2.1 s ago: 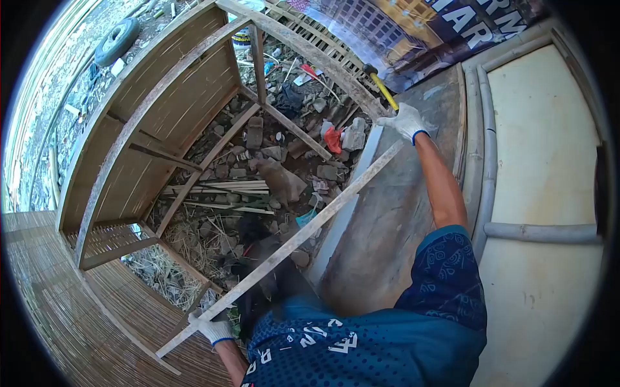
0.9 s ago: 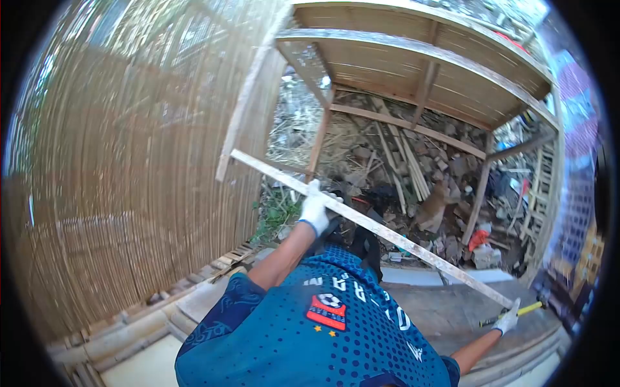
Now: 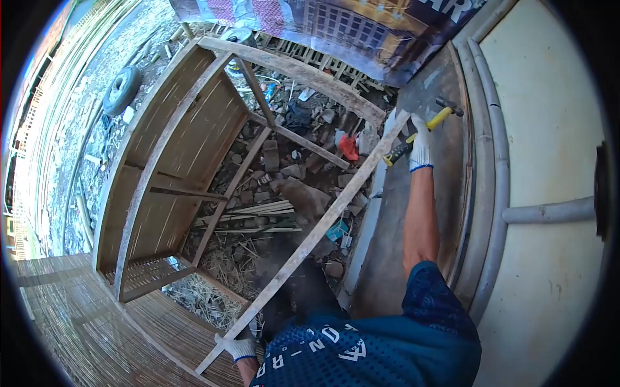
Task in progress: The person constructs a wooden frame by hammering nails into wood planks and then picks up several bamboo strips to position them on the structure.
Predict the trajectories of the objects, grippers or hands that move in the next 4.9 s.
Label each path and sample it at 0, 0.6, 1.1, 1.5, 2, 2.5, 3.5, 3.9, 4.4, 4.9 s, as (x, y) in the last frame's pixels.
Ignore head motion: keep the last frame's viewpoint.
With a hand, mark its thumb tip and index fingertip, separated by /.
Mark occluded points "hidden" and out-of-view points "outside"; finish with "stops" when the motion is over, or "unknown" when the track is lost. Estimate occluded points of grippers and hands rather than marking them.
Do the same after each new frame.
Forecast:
long wooden plank: (308, 246) (234, 203) (226, 204) (237, 215) (245, 238) (244, 239) (251, 253) (239, 282) (228, 297) (245, 269)
yellow-handled hammer: (424, 130) (304, 72) (272, 83) (282, 85) (269, 76) (264, 81) (294, 77) (319, 80) (321, 61) (297, 86)
left hand: (212, 334)/(229, 319) (188, 320)/(200, 304) (186, 319)/(198, 308) (193, 316)/(204, 300) (198, 318)/(208, 304) (199, 320)/(208, 308) (201, 323)/(208, 313) (211, 326)/(217, 319) (210, 323)/(216, 319) (206, 325)/(215, 318)
right hand: (412, 113)/(408, 112) (287, 67)/(296, 86) (266, 87)/(275, 93) (284, 90)/(282, 83) (274, 85)/(272, 90) (265, 85)/(256, 87) (295, 82)/(294, 79) (325, 80)/(319, 81) (316, 68)/(317, 60) (298, 95)/(297, 90)

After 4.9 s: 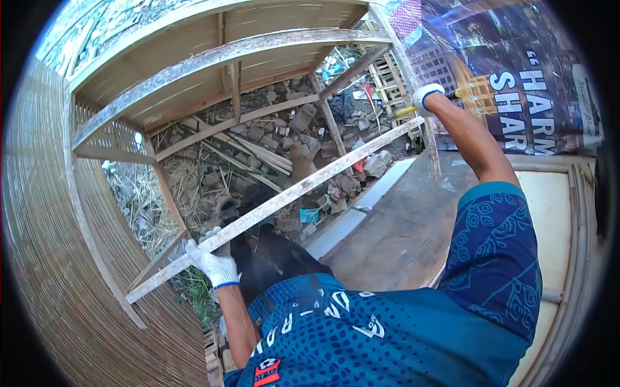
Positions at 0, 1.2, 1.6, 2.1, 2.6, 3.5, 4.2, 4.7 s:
long wooden plank: (281, 200) (287, 213) (289, 218) (298, 211) (265, 227) (190, 269) (186, 269) (162, 284)
yellow-handled hammer: (423, 104) (436, 135) (437, 138) (441, 140) (397, 179) (142, 266) (147, 270) (146, 265)
left hand: (186, 239)/(201, 236) (194, 243)/(209, 239) (194, 248)/(210, 244) (194, 245)/(209, 239) (193, 241)/(209, 239) (152, 265)/(154, 265) (169, 262)/(168, 260) (152, 271)/(153, 267)
right hand: (421, 110)/(418, 105) (438, 130)/(434, 128) (437, 139)/(436, 136) (439, 142)/(438, 138) (391, 185)/(385, 180) (147, 272)/(140, 265) (153, 276)/(146, 270) (152, 270)/(147, 266)

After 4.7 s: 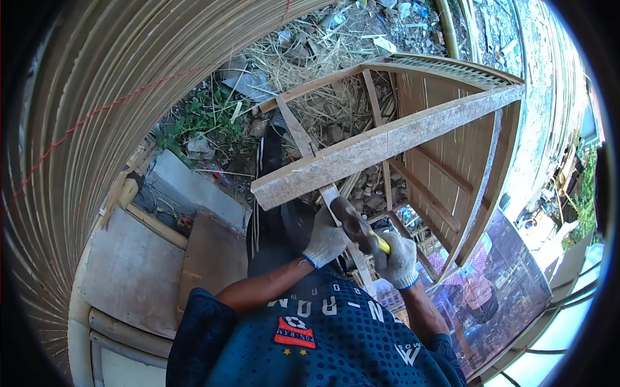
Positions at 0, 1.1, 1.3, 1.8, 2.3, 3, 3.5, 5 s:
yellow-handled hammer: (384, 246) (379, 236) (387, 250) (379, 240) (378, 232) (385, 206) (359, 202) (368, 203)
left hand: (349, 215)/(349, 210) (354, 217)/(349, 210) (351, 219)/(348, 211) (352, 217)/(348, 207) (352, 213)/(345, 207) (352, 215)/(349, 209) (359, 231)/(351, 227) (359, 229)/(355, 226)
right hand: (373, 246)/(377, 239) (370, 240)/(376, 234) (371, 243)/(378, 238) (370, 240)/(376, 236) (370, 235)/(375, 228) (389, 202)/(382, 217) (358, 191)/(350, 204) (367, 201)/(361, 207)

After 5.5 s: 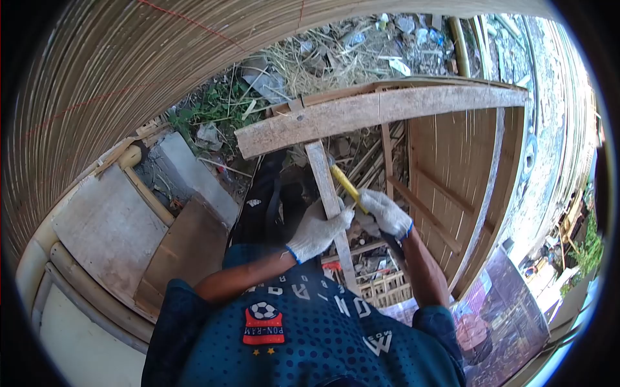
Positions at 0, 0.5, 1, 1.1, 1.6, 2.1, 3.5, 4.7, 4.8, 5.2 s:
long wooden plank: (341, 239) (342, 236) (341, 235) (340, 233) (343, 238) (343, 236) (331, 217) (343, 230) (339, 217) (340, 209)
yellow-handled hammer: (359, 200) (351, 194) (356, 183) (356, 187) (356, 179) (353, 177) (415, 103) (324, 224) (349, 205) (351, 205)
left hand: (349, 213)/(343, 214) (345, 200)/(345, 204) (284, 147)/(335, 159) (279, 143)/(334, 151) (278, 132)/(328, 144) (279, 136)/(325, 146) (343, 155)/(339, 150) (349, 193)/(343, 185) (343, 199)/(338, 194) (350, 195)/(344, 185)
right hand: (362, 193)/(354, 205) (351, 193)/(347, 202) (356, 176)/(353, 188) (358, 179)/(354, 192) (357, 175)/(354, 188) (353, 178)/(352, 188) (420, 118)/(411, 68) (326, 247)/(299, 213) (348, 235)/(313, 194) (356, 229)/(322, 188)

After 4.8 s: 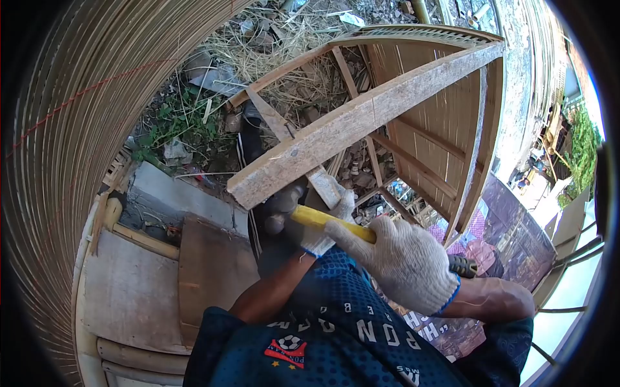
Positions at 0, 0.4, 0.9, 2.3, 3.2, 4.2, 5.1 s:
long wooden plank: (341, 213) (342, 212) (349, 225) (344, 196) (357, 241) (344, 239) (339, 223)
yellow-handled hammer: (360, 233) (363, 233) (368, 256) (340, 5) (389, 235) (370, 264) (372, 255)
left hand: (340, 195)/(334, 191) (348, 196)/(339, 187) (345, 191)/(338, 193) (358, 194)/(342, 177) (347, 184)/(340, 190) (340, 192)/(334, 188) (336, 195)/(320, 177)
right hand: (366, 258)/(325, 235) (371, 250)/(332, 227) (391, 270)/(358, 234) (349, 17)/(319, 6) (375, 236)/(377, 225) (358, 270)/(359, 267) (363, 266)/(364, 261)

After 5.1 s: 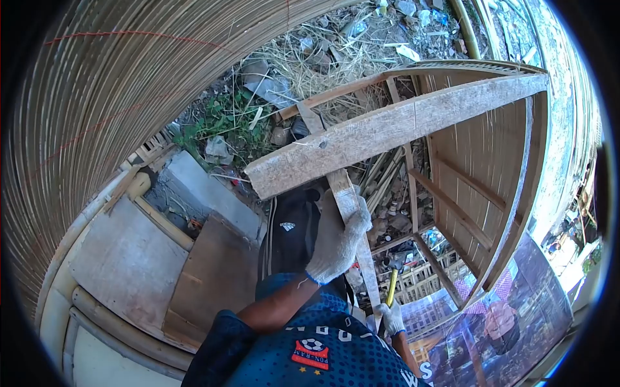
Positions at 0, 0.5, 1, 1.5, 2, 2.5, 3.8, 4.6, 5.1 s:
long wooden plank: (363, 252) (367, 250) (368, 252) (369, 253) (371, 253) (369, 254) (368, 251) (395, 322) (371, 274)
yellow-handled hammer: (390, 297) (395, 300) (398, 302) (399, 301) (400, 302) (400, 303) (400, 300) (404, 334) (369, 348)
left hand: (364, 211)/(351, 189) (365, 204)/(354, 185) (365, 198)/(357, 181) (365, 198)/(354, 182) (367, 200)/(359, 183) (368, 200)/(360, 183) (369, 207)/(360, 188) (397, 268)/(386, 264) (392, 241)/(367, 209)
right hand: (379, 306)/(380, 302) (384, 307)/(386, 303) (388, 306)/(390, 301) (388, 306)/(390, 300) (389, 308)/(390, 304) (388, 308)/(391, 303) (387, 307)/(391, 301) (406, 332)/(404, 332) (379, 346)/(372, 345)

